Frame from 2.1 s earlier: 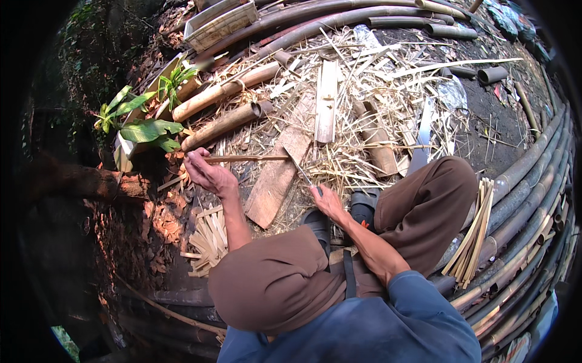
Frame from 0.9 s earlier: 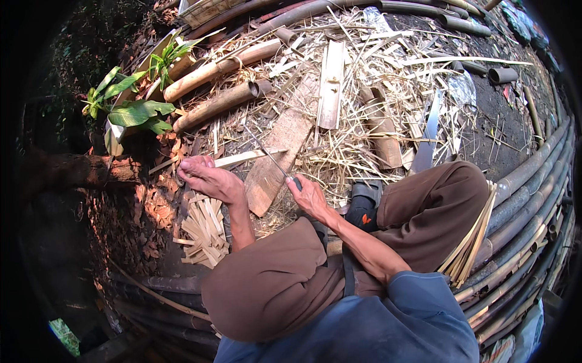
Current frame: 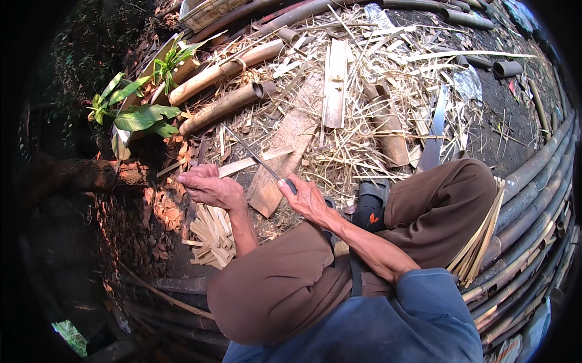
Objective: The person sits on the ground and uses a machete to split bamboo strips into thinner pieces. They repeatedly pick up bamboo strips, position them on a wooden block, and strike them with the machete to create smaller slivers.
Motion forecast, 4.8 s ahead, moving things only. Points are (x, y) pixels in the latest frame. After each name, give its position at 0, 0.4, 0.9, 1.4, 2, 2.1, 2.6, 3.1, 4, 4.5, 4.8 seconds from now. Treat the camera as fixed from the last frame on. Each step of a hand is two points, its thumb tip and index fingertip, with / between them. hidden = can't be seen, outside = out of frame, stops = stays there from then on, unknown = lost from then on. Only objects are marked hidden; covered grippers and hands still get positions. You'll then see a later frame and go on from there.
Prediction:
black-handled machete: (261, 162) (288, 160) (309, 163) (307, 158) (312, 159) (306, 160) (305, 161) (258, 164) (285, 170) (299, 161) (264, 160)
thin bamboo strip with brown skin: (238, 165) (241, 165) (240, 160) (227, 155) (244, 153) (244, 155) (231, 153) (238, 161) (239, 154) (233, 152) (244, 160)
left hand: (178, 177)/(204, 183) (177, 179)/(203, 184) (202, 158)/(210, 157) (220, 152)/(205, 148) (248, 151)/(252, 154) (249, 152)/(251, 154) (221, 148)/(220, 140) (180, 166)/(197, 164) (181, 164)/(197, 164) (178, 157)/(191, 151) (190, 166)/(207, 168)
right hand: (282, 186)/(290, 185) (298, 186)/(306, 186) (319, 181)/(325, 185) (317, 177)/(319, 189) (318, 177)/(322, 191) (317, 177)/(320, 191) (316, 177)/(322, 185) (278, 191)/(283, 188) (288, 186)/(292, 187) (307, 180)/(312, 185) (284, 187)/(289, 187)

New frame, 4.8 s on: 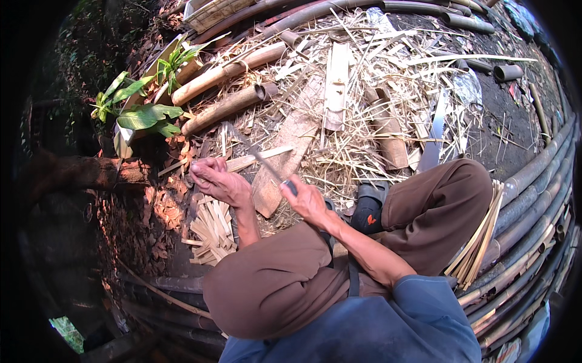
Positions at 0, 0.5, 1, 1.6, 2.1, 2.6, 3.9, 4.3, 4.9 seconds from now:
black-handled machete: (264, 162) (264, 162) (298, 164) (290, 166) (289, 166) (303, 170) (306, 168) (303, 180) (303, 171)
thin bamboo strip with brown skin: (244, 161) (240, 162) (242, 161) (239, 165) (239, 178) (237, 172) (239, 170) (231, 173) (236, 169)
left hand: (191, 165)/(208, 168) (186, 170)/(204, 173) (188, 165)/(205, 169) (175, 172)/(194, 179) (182, 189)/(204, 192) (181, 180)/(200, 185) (237, 166)/(245, 165) (181, 180)/(201, 178) (184, 173)/(206, 175)
right hand: (283, 188)/(288, 189) (289, 189)/(295, 192) (306, 182)/(312, 187) (302, 189)/(308, 192) (308, 191)/(315, 190) (313, 191)/(319, 191) (316, 185)/(322, 196) (308, 193)/(316, 196) (308, 191)/(313, 191)

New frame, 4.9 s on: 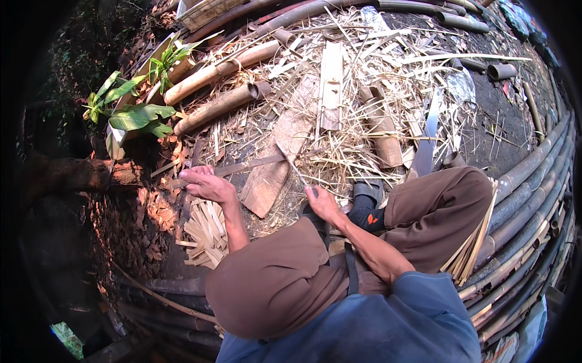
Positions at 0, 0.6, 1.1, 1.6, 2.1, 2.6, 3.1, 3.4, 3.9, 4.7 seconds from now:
black-handled machete: (296, 170) (290, 174) (292, 176) (294, 166) (274, 128) (258, 136) (259, 144) (245, 138) (259, 138) (289, 103)
thin bamboo strip with brown skin: (230, 169) (224, 169) (220, 172) (212, 154) (246, 148) (265, 145) (270, 150) (248, 163) (253, 155) (280, 124)
left hand: (178, 174)/(199, 176) (173, 174)/(193, 177) (175, 178)/(194, 179) (189, 157)/(199, 140) (223, 141)/(249, 140) (253, 141)/(274, 146) (260, 143)/(279, 146) (185, 155)/(210, 128) (267, 44)/(256, 43) (298, 77)/(281, 74)
right hand: (302, 190)/(307, 190) (302, 193)/(307, 194) (306, 195)/(314, 198) (313, 185)/(317, 193) (307, 170)/(302, 144) (299, 177)/(288, 155) (302, 186)/(294, 161) (300, 191)/(289, 161) (297, 175)/(287, 148) (312, 137)/(315, 130)

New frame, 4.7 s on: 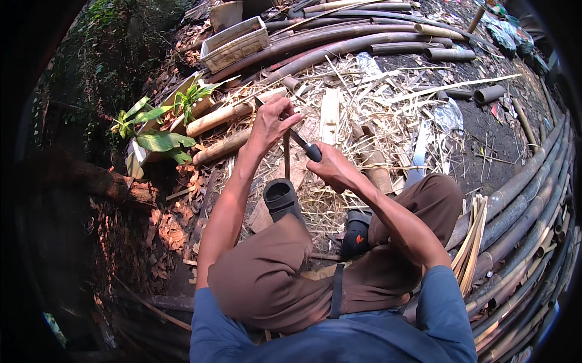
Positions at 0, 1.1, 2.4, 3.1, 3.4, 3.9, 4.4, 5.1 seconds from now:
black-handled machete: (295, 136) (306, 142) (294, 157) (289, 160) (293, 161) (289, 172) (293, 175) (287, 180)
thin bamboo strip with brown skin: (286, 152) (298, 120) (280, 131) (274, 126) (273, 124) (273, 130) (277, 149) (265, 135)
pale bamboo sliver: hidden (303, 115) (302, 126) (308, 131) (307, 126) (301, 124) (304, 126) (274, 126)
left hand: (301, 115)/(288, 112) (301, 98)/(292, 102) (281, 98)/(282, 111) (268, 103)/(269, 115) (270, 99)/(269, 110) (267, 98)/(266, 105) (285, 127)/(291, 124) (271, 126)/(272, 131)
right hand: (311, 163)/(315, 159) (319, 162)/(320, 156) (301, 165)/(307, 177) (300, 168)/(307, 181) (301, 170)/(308, 172) (298, 186)/(303, 186) (304, 192)/(305, 185) (308, 192)/(308, 185)

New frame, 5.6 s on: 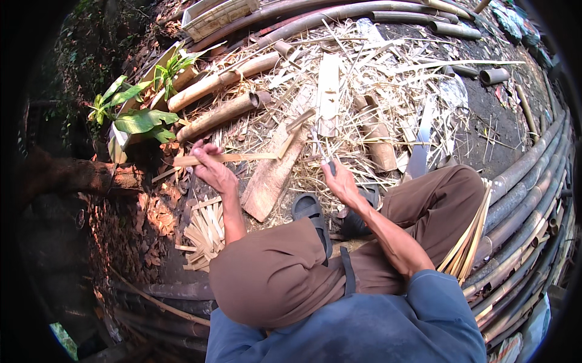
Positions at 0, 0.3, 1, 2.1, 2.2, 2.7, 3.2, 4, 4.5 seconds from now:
black-handled machete: (322, 151) (304, 174) (297, 176) hidden hidden (330, 112) (411, 77) (421, 81) (413, 82)
thin bamboo strip with brown skin: (227, 158) (233, 175) (200, 195) (240, 358) (240, 358) hidden hidden hidden hidden
pale bamboo sliver: (287, 143) (287, 143) (287, 143) (287, 143) (287, 143) (287, 143) (287, 143) (350, 93) hidden
left hand: (196, 150)/(205, 143) (199, 177)/(217, 176) (197, 185)/(206, 179) outside outside (286, 222)/(270, 205) (285, 162)/(283, 153) (339, 93)/(330, 85) (325, 96)/(324, 96)
right hand: (323, 165)/(329, 171) (302, 182)/(308, 185) (313, 190)/(319, 191) (336, 184)/(344, 181) (336, 184)/(345, 180) (349, 148)/(350, 153) (418, 109)/(407, 109) (428, 113)/(414, 112) (419, 113)/(409, 113)

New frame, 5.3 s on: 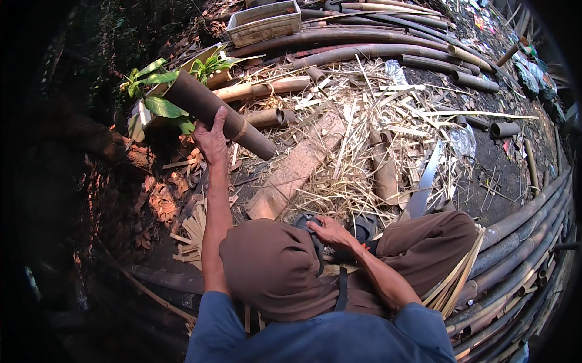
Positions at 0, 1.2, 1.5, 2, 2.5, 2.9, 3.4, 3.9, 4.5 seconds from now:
black-handled machete: (308, 223) (283, 138) (287, 139) (282, 93) (322, 128) (343, 133) (311, 176) (272, 177) (304, 185)
wide split bamboo slab: (227, 120) (286, 165) (286, 162) (285, 125) (312, 138) (307, 144) (266, 167) (264, 171) (259, 165)
left hand: (223, 110)/(218, 108) (292, 162)/(291, 157) (294, 163)/(291, 158) (292, 140)/(284, 133) (322, 121)/(311, 120) (321, 110)/(309, 115) (207, 149)/(224, 146) (208, 156)/(226, 164) (208, 154)/(221, 157)
right hand: (310, 222)/(314, 226) (307, 177)/(302, 163) (309, 177)/(304, 168) (305, 162)/(310, 146) (330, 165)/(338, 169) (367, 161)/(371, 160) (318, 206)/(328, 206) (285, 202)/(290, 207) (312, 205)/(319, 215)

